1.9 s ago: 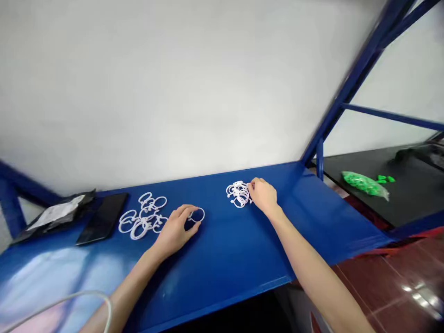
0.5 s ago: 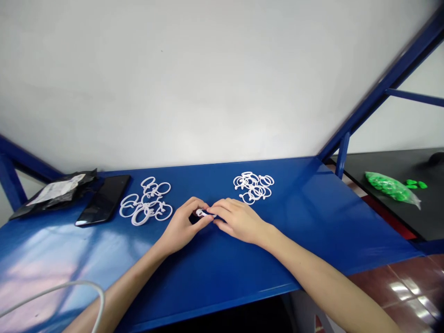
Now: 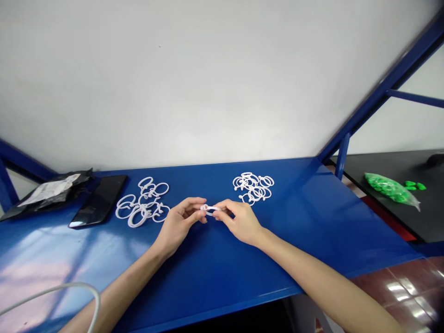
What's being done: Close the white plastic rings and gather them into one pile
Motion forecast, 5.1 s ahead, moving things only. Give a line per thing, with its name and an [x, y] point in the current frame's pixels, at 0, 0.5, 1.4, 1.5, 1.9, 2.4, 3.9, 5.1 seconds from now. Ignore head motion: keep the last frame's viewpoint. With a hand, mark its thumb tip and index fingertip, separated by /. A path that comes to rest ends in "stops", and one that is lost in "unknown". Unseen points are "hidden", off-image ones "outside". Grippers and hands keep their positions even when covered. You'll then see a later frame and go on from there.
white plastic ring: [210, 210] [213, 216] [235, 191] hidden hidden hidden hidden hidden
white plastic ring: [161, 213] [161, 213] [167, 205] [167, 204] [169, 201] [167, 199] [213, 216] [238, 189]
left hand: [205, 210]/[205, 204] [210, 213]/[209, 212] [186, 200]/[186, 192] [174, 200]/[169, 195] [177, 208]/[184, 203] [172, 201]/[175, 196] [210, 217]/[210, 224] [163, 197]/[163, 196]
right hand: [214, 211]/[212, 212] [213, 212]/[213, 213] [233, 192]/[232, 193] [250, 183]/[250, 182] [261, 174]/[260, 176] [215, 217]/[212, 212] [214, 216]/[209, 221] [232, 197]/[228, 195]

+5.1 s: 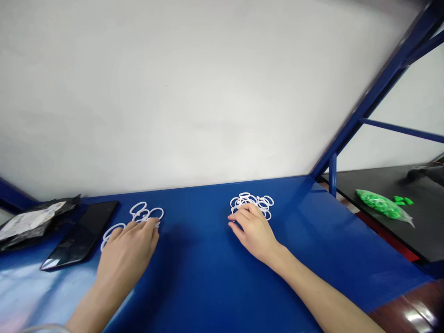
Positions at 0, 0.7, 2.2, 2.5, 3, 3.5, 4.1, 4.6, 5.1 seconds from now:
white plastic ring: hidden [206, 242] [215, 233] [222, 227] [252, 204] hidden hidden hidden hidden
white plastic ring: hidden [197, 253] [209, 241] [212, 245] [199, 231] [206, 242] [210, 247] [209, 254] [219, 230]
left hand: [157, 226]/[156, 224] [203, 240]/[205, 243] [212, 255]/[204, 245] [203, 251]/[208, 254] [198, 242]/[199, 244] [196, 250]/[209, 251] [203, 244]/[204, 243] [204, 251]/[207, 258] [181, 225]/[175, 216]
right hand: [231, 222]/[226, 220] [207, 251]/[206, 243] [218, 231]/[217, 235] [224, 221]/[225, 225] [247, 200]/[249, 200] [211, 245]/[209, 242] [213, 244]/[208, 242] [211, 252]/[208, 257] [217, 234]/[217, 233]

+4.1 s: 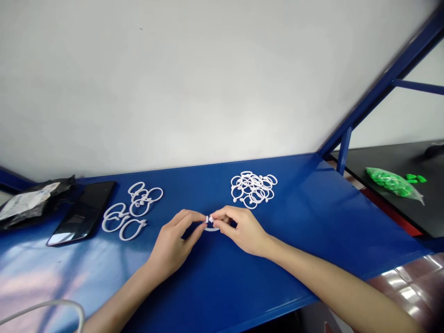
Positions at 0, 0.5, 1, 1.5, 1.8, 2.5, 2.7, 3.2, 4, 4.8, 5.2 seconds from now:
white plastic ring: [212, 225] [210, 232] [220, 209] [244, 190] hidden hidden hidden hidden hidden hidden hidden
white plastic ring: [139, 208] [139, 208] [139, 208] [178, 220] [203, 227] [208, 233] [209, 236] [237, 192] hidden hidden hidden
white plastic ring: [139, 196] [139, 196] [139, 196] [139, 196] [139, 196] [139, 196] [139, 196] [162, 206] [202, 224] [202, 233] [206, 229]
left hand: [204, 223]/[205, 222] [205, 229]/[208, 235] [180, 204]/[174, 195] [154, 203]/[157, 197] [199, 229]/[200, 227] [208, 233]/[212, 234] [209, 237]/[216, 238] [169, 200]/[165, 190] [193, 217]/[195, 225] [203, 218]/[209, 221] [205, 227]/[207, 226]
right hand: [214, 222]/[209, 221] [212, 231]/[210, 234] [219, 213]/[219, 212] [239, 191]/[240, 188] [210, 231]/[206, 220] [212, 229]/[210, 237] [213, 234]/[212, 240] [231, 198]/[231, 197] [211, 232]/[205, 222] [210, 239]/[204, 242] [211, 225]/[209, 230]

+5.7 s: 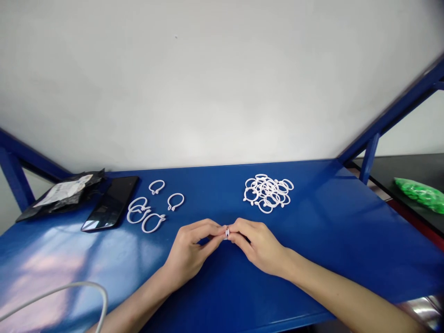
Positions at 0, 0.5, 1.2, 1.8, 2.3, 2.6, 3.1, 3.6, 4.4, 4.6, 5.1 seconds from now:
white plastic ring: [227, 233] [227, 230] [239, 186] stops
white plastic ring: [176, 200] [176, 200] [197, 202] [222, 226] [225, 230] [227, 234] [239, 209] [263, 186] hidden hidden hidden
white plastic ring: [157, 186] [157, 186] [157, 186] [157, 186] [157, 186] [157, 186] [157, 186] [164, 192] [226, 229] [226, 233] [229, 240]
left hand: [224, 234]/[228, 237] [222, 233]/[227, 229] [198, 208]/[195, 211] [219, 222]/[222, 219] [222, 229]/[224, 228] [224, 235]/[228, 237] [185, 196]/[186, 188] [167, 194]/[166, 192] [220, 226]/[220, 228] [221, 229]/[222, 230] [224, 238]/[227, 243]
right hand: [229, 234]/[226, 240] [229, 231]/[228, 233] [246, 203]/[242, 198] [228, 232]/[224, 230] [227, 229]/[224, 231] [230, 234]/[226, 240] [236, 215]/[237, 217] [266, 188]/[258, 184] [228, 229]/[225, 231] [227, 231]/[223, 235] [230, 239]/[225, 244]

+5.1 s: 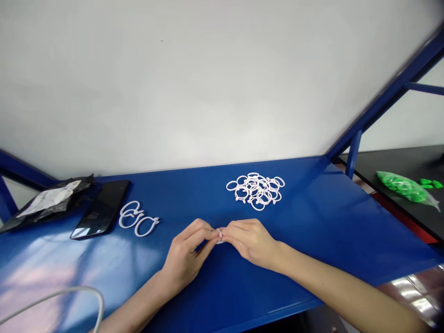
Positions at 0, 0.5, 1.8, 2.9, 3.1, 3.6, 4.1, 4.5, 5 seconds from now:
white plastic ring: [220, 238] [258, 192] hidden hidden hidden hidden hidden hidden hidden
white plastic ring: [145, 226] [155, 224] [222, 228] [262, 187] hidden hidden hidden hidden hidden
white plastic ring: [128, 219] [128, 219] [128, 219] hidden hidden [181, 209] [219, 230] [220, 236] [244, 196]
white plastic ring: [130, 209] [130, 209] [130, 209] [130, 209] [130, 209] [130, 209] [130, 209] [130, 209] [155, 209]
left hand: [217, 237]/[220, 242] [171, 219]/[160, 212] [216, 227]/[218, 230] [159, 213]/[161, 207] [161, 211]/[158, 206] [175, 211]/[177, 205] [216, 229]/[214, 230] [218, 237]/[217, 241] [169, 203]/[165, 195]
right hand: [223, 237]/[218, 243] [254, 192]/[254, 194] [224, 229]/[219, 230] [260, 188]/[262, 188] [250, 196]/[252, 195] [221, 242]/[221, 232] [221, 232]/[220, 231] [222, 237]/[219, 240] [240, 202]/[241, 204]

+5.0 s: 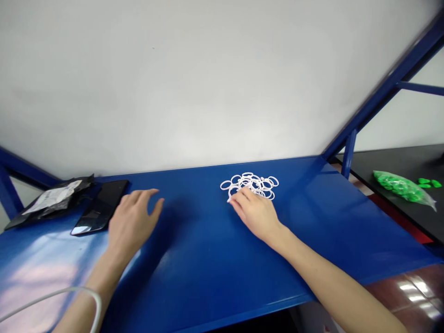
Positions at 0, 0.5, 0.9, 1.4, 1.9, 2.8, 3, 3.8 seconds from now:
white plastic ring: [155, 208] [170, 207] [212, 231] [204, 229] [206, 226] [222, 198] [246, 185] hidden
left hand: [163, 200]/[159, 194] [174, 211]/[176, 207] [205, 239]/[205, 236] [205, 227]/[203, 228] [207, 229]/[206, 229] [198, 219]/[202, 208] [191, 212]/[189, 199] [190, 213]/[189, 200]
right hand: [231, 200]/[233, 202] [228, 207]/[226, 203] [208, 235]/[212, 236] [207, 229]/[211, 226] [210, 230]/[208, 230] [223, 206]/[223, 207] [241, 186]/[237, 185] [211, 247]/[208, 235]

